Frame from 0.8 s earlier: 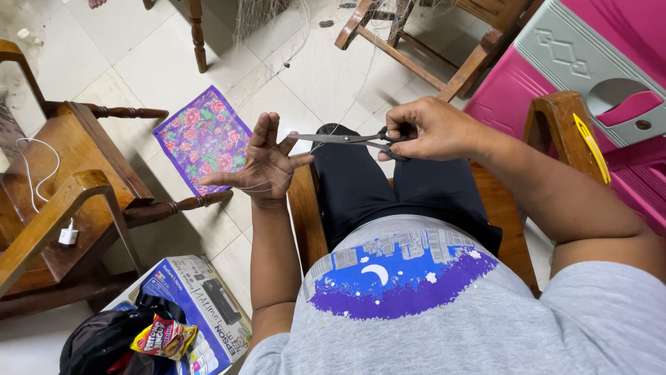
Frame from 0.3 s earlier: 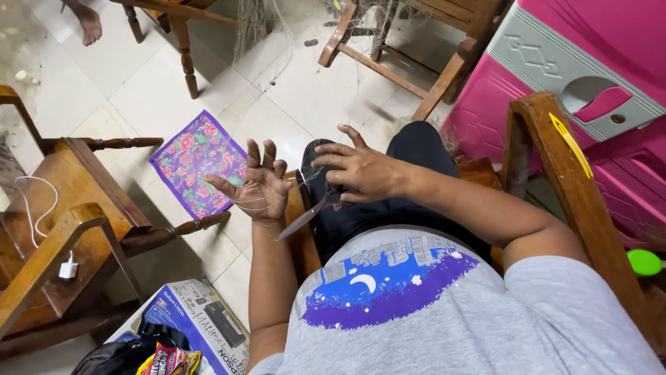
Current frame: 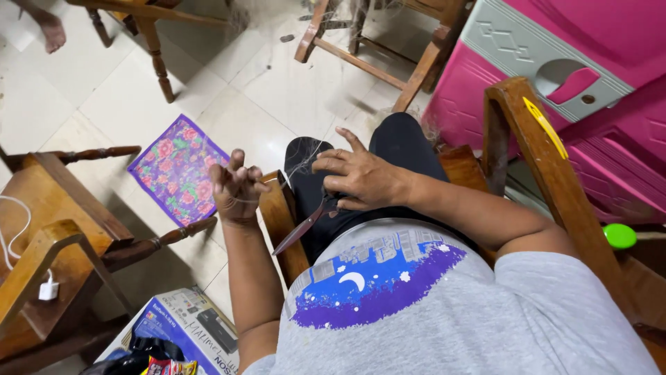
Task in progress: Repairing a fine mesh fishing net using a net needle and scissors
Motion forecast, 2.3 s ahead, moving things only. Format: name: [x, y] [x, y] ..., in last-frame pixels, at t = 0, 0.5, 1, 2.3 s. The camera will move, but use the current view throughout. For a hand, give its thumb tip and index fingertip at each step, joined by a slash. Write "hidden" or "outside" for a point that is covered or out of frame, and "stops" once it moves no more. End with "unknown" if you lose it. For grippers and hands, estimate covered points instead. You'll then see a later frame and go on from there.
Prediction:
metal scissors with black handles: [307, 223] [302, 233] [284, 242] [289, 232]
left hand: [232, 176]/[218, 190] [175, 185]/[241, 139] [239, 172]/[227, 170] [176, 200]/[229, 167]
right hand: [330, 207]/[336, 189] [322, 214]/[330, 194] [301, 213]/[311, 197] [311, 207]/[319, 193]

